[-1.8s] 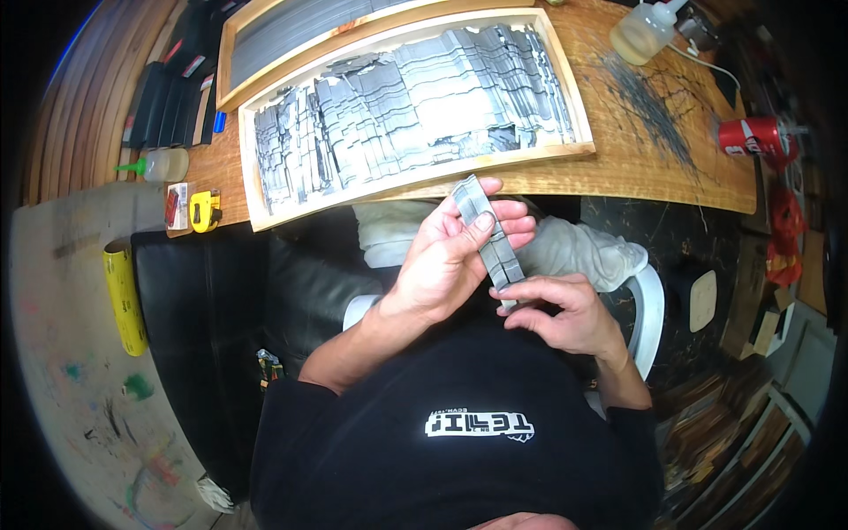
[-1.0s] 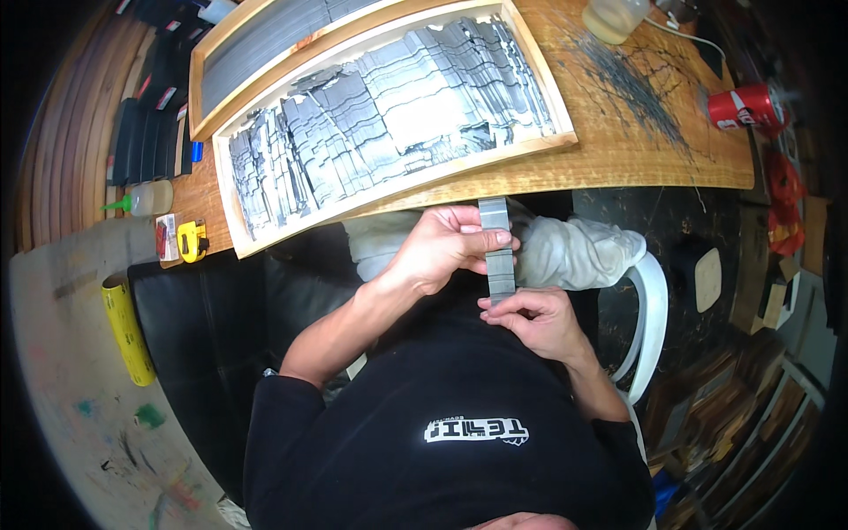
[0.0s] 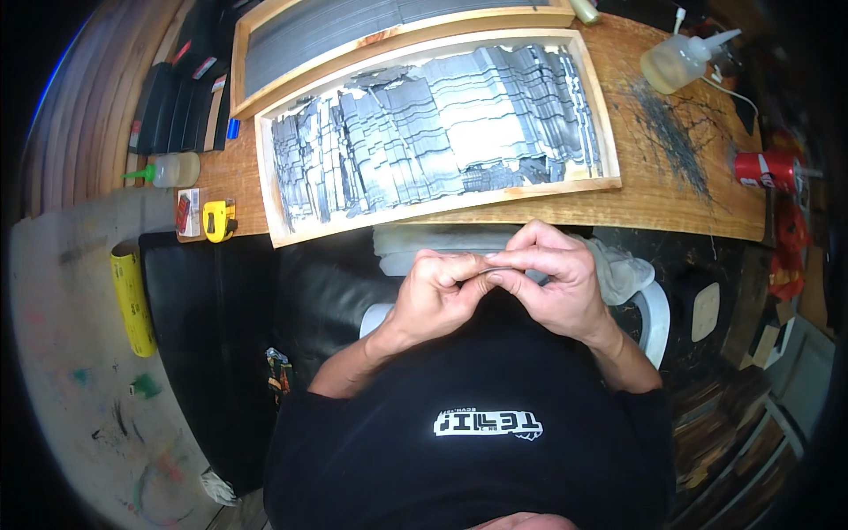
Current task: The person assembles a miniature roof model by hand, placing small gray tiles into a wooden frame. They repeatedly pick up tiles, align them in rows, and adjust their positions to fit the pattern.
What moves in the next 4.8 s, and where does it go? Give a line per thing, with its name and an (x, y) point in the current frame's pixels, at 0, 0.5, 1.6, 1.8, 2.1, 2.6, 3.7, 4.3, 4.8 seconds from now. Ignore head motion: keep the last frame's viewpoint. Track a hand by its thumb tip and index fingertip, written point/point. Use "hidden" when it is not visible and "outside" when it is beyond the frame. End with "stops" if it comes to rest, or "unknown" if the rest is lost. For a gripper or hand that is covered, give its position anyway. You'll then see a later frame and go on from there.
left hand: (499, 276)/(505, 267) (492, 284)/(502, 268) (495, 279)/(504, 261) (497, 279)/(505, 261) (498, 274)/(504, 258) (508, 264)/(520, 243) (495, 286)/(506, 270) stops
right hand: (490, 276)/(489, 259) (487, 283)/(487, 268) (495, 277)/(496, 267) (497, 274)/(497, 266) (558, 253)/(559, 250) (541, 259)/(541, 249) (492, 283)/(490, 268) (497, 281)/(501, 268) (498, 278)/(505, 267)

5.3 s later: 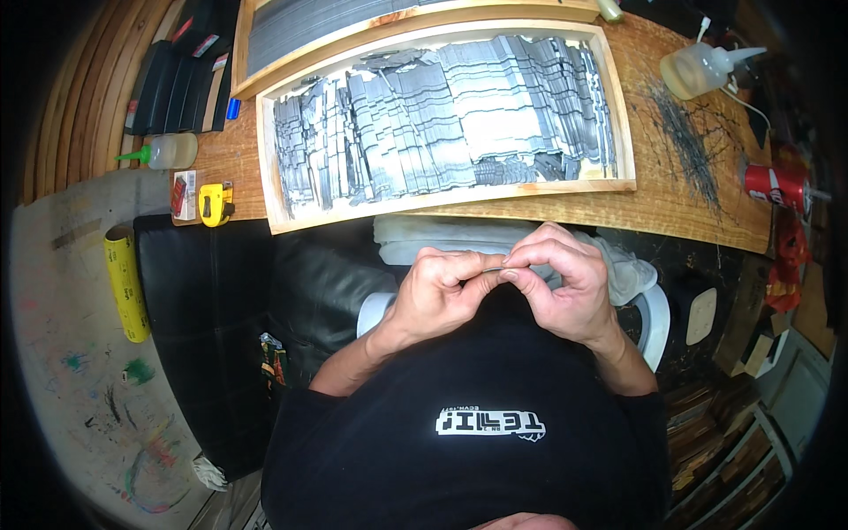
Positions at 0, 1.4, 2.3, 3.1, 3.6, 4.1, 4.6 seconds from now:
stack of thin gray tiles: (496, 270) (512, 227) (493, 278) (489, 282) (489, 282) (488, 279) (496, 265)
left hand: (502, 275)/(513, 258) (504, 224)/(533, 203) (500, 281)/(504, 268) (495, 283)/(505, 268) (500, 283)/(509, 271) (503, 282)/(512, 265) (512, 266)/(520, 238)
right hand: (505, 274)/(512, 263) (516, 233)/(508, 208) (495, 285)/(490, 271) (491, 287)/(488, 273) (493, 288)/(493, 276) (497, 284)/(496, 273) (686, 211)/(689, 201)

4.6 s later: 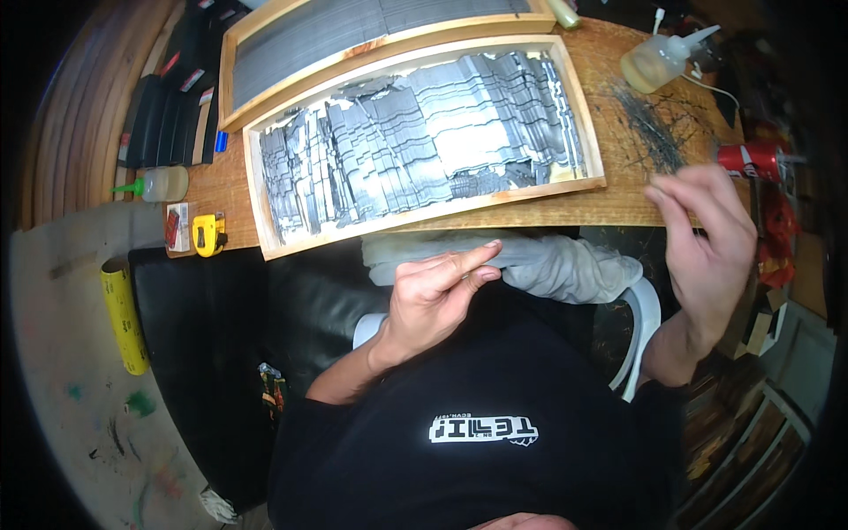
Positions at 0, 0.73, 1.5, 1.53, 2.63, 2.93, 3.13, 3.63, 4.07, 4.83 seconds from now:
left hand: (493, 273)/(497, 246) (494, 270)/(508, 254) (488, 288)/(490, 278) (488, 289)/(490, 279) (489, 292)/(496, 273) (488, 293)/(495, 274) (488, 293)/(495, 274) (486, 290)/(492, 274) (484, 292)/(491, 274) (485, 285)/(489, 274)
right hand: (650, 196)/(652, 186) (488, 276)/(487, 258) (485, 291)/(481, 279) (485, 292)/(481, 279) (488, 288)/(494, 275) (487, 288)/(495, 278) (488, 286)/(496, 278) (488, 283)/(492, 274) (487, 287)/(490, 275) (477, 288)/(475, 262)

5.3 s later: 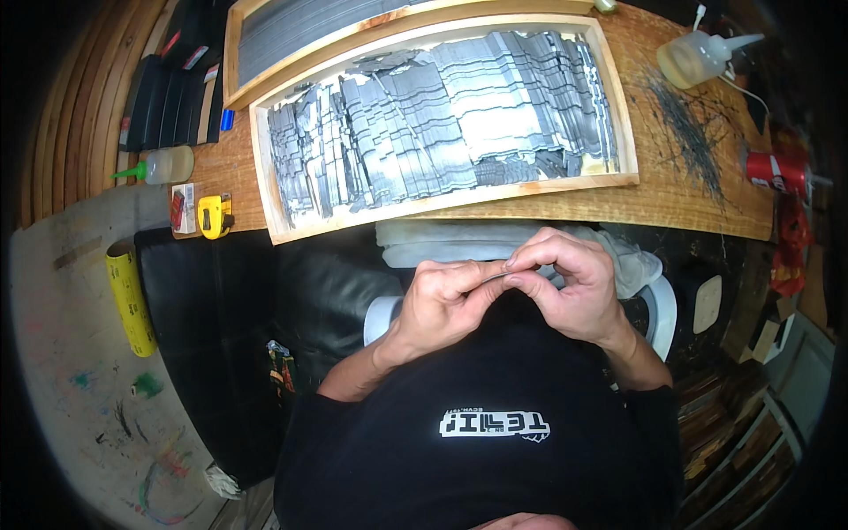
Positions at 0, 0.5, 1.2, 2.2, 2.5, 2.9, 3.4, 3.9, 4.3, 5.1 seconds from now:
stack of thin gray tiles: (496, 277) (495, 277) (496, 272) (502, 236) (495, 278) (489, 283) (493, 280) (491, 282) (498, 275) (472, 277)
left hand: (508, 283)/(513, 263) (508, 285)/(514, 263) (509, 281)/(514, 262) (499, 233)/(524, 216) (504, 282)/(506, 278) (497, 287)/(499, 280) (496, 289)/(502, 275) (499, 289)/(504, 276) (510, 265)/(514, 269) (486, 278)/(478, 282)
right hand: (507, 280)/(511, 267) (508, 278)/(513, 268) (524, 266)/(528, 262) (498, 247)/(495, 221) (486, 296)/(484, 264) (489, 291)/(486, 273) (491, 289)/(487, 270) (492, 291)/(490, 272) (501, 256)/(495, 240) (470, 279)/(471, 264)

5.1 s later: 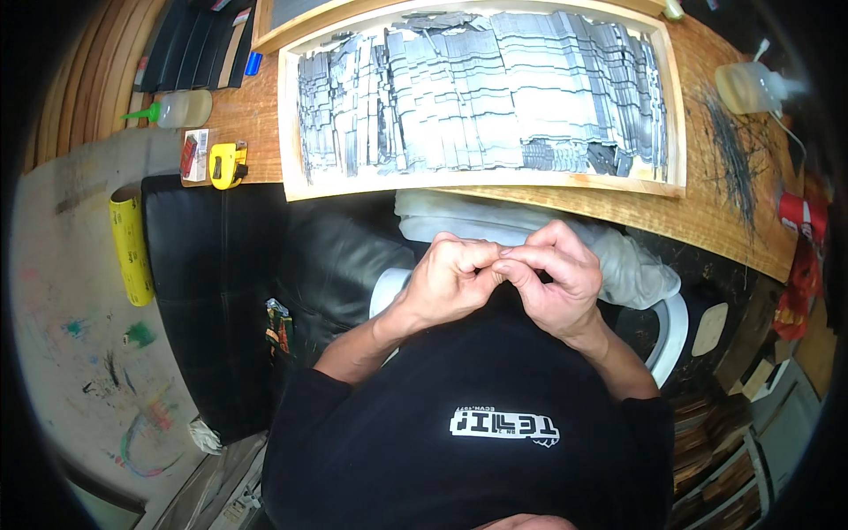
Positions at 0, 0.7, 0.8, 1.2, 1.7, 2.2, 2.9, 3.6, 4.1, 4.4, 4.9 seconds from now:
stack of thin gray tiles: (498, 262) (503, 265) (504, 265) (504, 264) (504, 264) (504, 262) (530, 264) (561, 243) (520, 267) stops
left hand: (511, 265)/(502, 269) (508, 271)/(514, 258) (509, 271)/(516, 256) (514, 273)/(523, 253) (511, 270)/(523, 253) (515, 270)/(522, 252) (544, 262)/(564, 244) (555, 248)/(569, 236) (531, 273)/(536, 259) stops
right hand: (496, 265)/(501, 250) (502, 275)/(504, 255) (503, 275)/(506, 254) (506, 273)/(514, 259) (511, 270)/(520, 260) (510, 270)/(513, 254) (716, 224)/(724, 221) (561, 251)/(568, 227) (524, 271)/(525, 259) (523, 273)/(525, 260) (526, 271)/(531, 262)

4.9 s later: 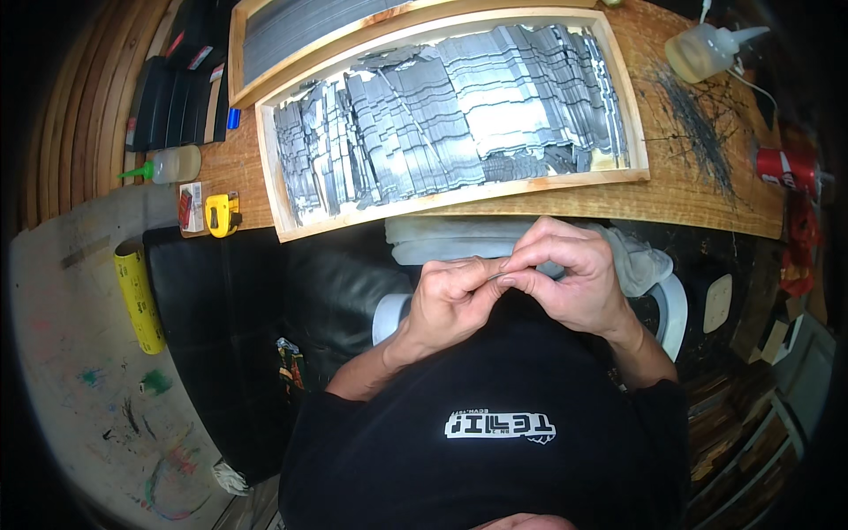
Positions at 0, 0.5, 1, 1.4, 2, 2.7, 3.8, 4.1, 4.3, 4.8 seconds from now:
stack of thin gray tiles: (497, 277) (497, 275) (494, 271) (516, 271) (517, 268) (536, 261) (561, 234) (551, 268) (549, 274) (541, 261)
left hand: (510, 277)/(514, 262) (513, 277)/(515, 262) (514, 272)/(519, 256) (530, 278)/(538, 256) (526, 263)/(532, 252) (547, 243)/(550, 244) (526, 241)/(538, 221) (545, 218)/(562, 224) (564, 253)/(569, 242) (553, 247)/(557, 247)
right hand: (505, 278)/(507, 269) (509, 276)/(510, 267) (591, 247)/(594, 245) (544, 268)/(544, 261) (671, 126)/(676, 105) (524, 326)/(521, 312) (551, 276)/(540, 274) (540, 316)/(532, 316) (538, 326)/(531, 324) (531, 322)/(525, 317)

